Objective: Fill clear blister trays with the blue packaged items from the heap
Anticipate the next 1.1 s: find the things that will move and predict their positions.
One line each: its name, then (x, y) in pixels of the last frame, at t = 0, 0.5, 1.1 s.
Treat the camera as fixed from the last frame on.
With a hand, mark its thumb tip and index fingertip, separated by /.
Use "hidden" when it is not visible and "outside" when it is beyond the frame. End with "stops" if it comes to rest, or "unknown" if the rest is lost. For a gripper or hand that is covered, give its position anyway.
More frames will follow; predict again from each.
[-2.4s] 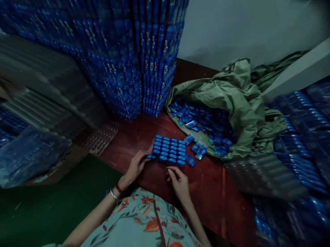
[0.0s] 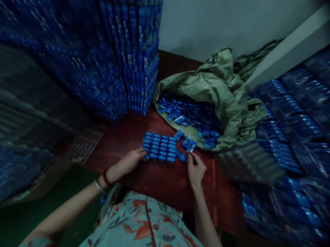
left hand: (144, 157)/(148, 161) (142, 157)/(148, 157) (154, 150)/(150, 134)
right hand: (190, 155)/(188, 151) (170, 152)/(170, 145) (182, 137)/(179, 132)

